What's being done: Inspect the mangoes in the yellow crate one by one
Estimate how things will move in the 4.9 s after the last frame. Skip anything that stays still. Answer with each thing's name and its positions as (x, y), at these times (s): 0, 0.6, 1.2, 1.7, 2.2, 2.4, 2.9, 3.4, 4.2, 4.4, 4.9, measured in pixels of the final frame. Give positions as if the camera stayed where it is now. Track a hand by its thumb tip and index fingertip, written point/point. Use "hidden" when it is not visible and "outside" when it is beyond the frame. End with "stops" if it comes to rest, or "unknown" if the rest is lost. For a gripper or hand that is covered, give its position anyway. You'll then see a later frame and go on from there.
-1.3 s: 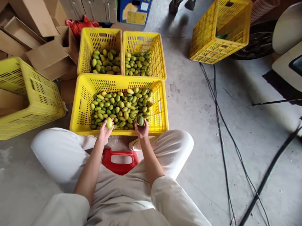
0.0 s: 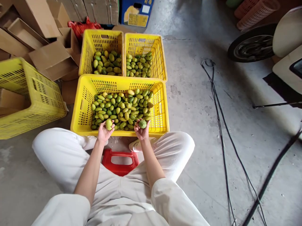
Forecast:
dark green mango: (143, 124) (142, 124) (143, 123) (141, 122) (141, 121) (142, 121) (143, 122) (140, 121) (135, 122) (137, 123) (137, 123)
left hand: (106, 119)/(109, 121) (105, 119)/(109, 118) (107, 119)/(109, 119) (105, 119)/(108, 117) (109, 120)/(110, 120) (108, 120)/(111, 121) (108, 120)/(111, 118) (114, 122)/(110, 119) (113, 123)/(112, 118) (112, 124)/(111, 118) (112, 127)/(112, 120)
right hand: (148, 118)/(142, 120) (144, 120)/(143, 117) (147, 118)/(142, 120) (145, 118)/(142, 117) (146, 117)/(141, 119) (148, 118)/(142, 119) (147, 118)/(143, 118) (143, 118)/(141, 119) (138, 118)/(135, 117) stops

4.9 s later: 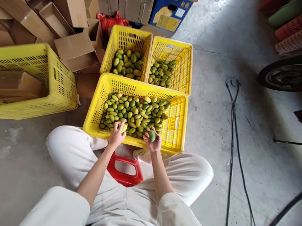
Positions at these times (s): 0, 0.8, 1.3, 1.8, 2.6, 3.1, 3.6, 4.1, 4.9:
small pale yellow-green mango: (124, 127) (123, 129) (122, 129) (130, 112) hidden hidden hidden hidden hidden
dark green mango: (152, 135) (141, 91) hidden hidden hidden hidden hidden hidden hidden
left hand: (124, 132)/(125, 125) (124, 131)/(124, 127) (123, 131)/(122, 127) (134, 102)/(134, 103) (117, 119)/(114, 111) (115, 114)/(113, 111) (119, 107)/(119, 102) (121, 113)/(121, 109) (122, 125)/(127, 120)
right hand: (154, 131)/(153, 128) (146, 86)/(142, 87) (152, 135)/(151, 136) (149, 134)/(147, 137) (151, 134)/(149, 138) (137, 122)/(140, 119) (137, 125)/(140, 123) (140, 125)/(141, 124) (145, 126)/(143, 128)

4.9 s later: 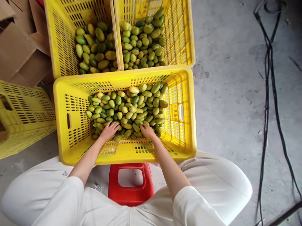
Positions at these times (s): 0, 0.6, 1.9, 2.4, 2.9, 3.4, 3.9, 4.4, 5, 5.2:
light green mango: hidden hidden hidden (106, 140) (105, 150) (102, 153) (101, 172) (102, 182) (103, 172) (100, 175)
elongated yellowish mango: hidden hidden (143, 126) (138, 137) (148, 154) (144, 151) (146, 163) (155, 161) (152, 169) (150, 165)
left hand: (115, 131)/(119, 124) (94, 133)/(95, 128) unknown
right hand: (140, 125)/(140, 127) (139, 127)/(141, 128) (139, 126)/(138, 123) (140, 139)/(139, 132) (155, 147)/(146, 143) (155, 150)/(147, 146) (154, 163)/(145, 155) (168, 158)/(155, 156) (154, 178)/(155, 158) (158, 173)/(156, 159)

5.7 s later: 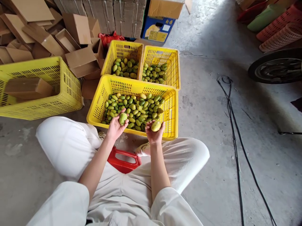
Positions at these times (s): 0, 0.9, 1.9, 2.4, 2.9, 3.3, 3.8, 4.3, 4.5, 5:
elongated yellowish mango: (156, 126) (151, 122) (147, 122) (149, 120) (149, 123) (146, 121) (148, 125) (151, 125) (150, 125) (151, 128)
left hand: (120, 115)/(124, 108) (123, 115)/(127, 112) (122, 115)/(123, 113) (120, 112)/(124, 114) (122, 116)/(124, 113) (131, 123)/(128, 118) (127, 117)/(128, 115) (131, 120)/(128, 118) (126, 117)/(127, 114) (125, 119)/(124, 118)
right hand: (163, 119)/(155, 122) (153, 122)/(151, 121) (149, 121)/(148, 118) (152, 120)/(151, 116) (156, 122)/(152, 120) (152, 120)/(151, 118) (152, 121)/(150, 118) (149, 121)/(152, 119) (155, 121)/(153, 117) (155, 124)/(154, 120)

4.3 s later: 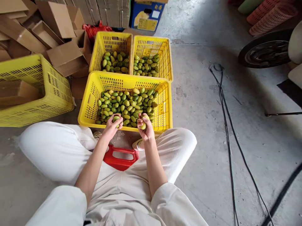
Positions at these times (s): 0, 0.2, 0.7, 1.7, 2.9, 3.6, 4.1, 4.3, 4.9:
light green mango: (117, 121) (119, 119) (114, 123) (117, 124) (117, 123) (116, 121) (114, 121) (116, 120) (111, 125)
elongated yellowish mango: (144, 121) (143, 122) (144, 125) (140, 121) (142, 123) (142, 126) (141, 127) (140, 123) (143, 132)
left hand: (122, 118)/(120, 117) (116, 117)/(118, 113) (116, 119)/(115, 117) (114, 116)/(117, 118) (119, 123)/(119, 118) (116, 118)/(116, 116) (114, 116)/(115, 117) (114, 117)/(115, 116) (112, 116)/(113, 121)
right hand: (142, 117)/(145, 115) (147, 117)/(145, 113) (147, 120)/(146, 116) (145, 122)/(146, 113) (141, 124)/(144, 114) (142, 122)/(143, 117) (147, 118)/(142, 117) stops

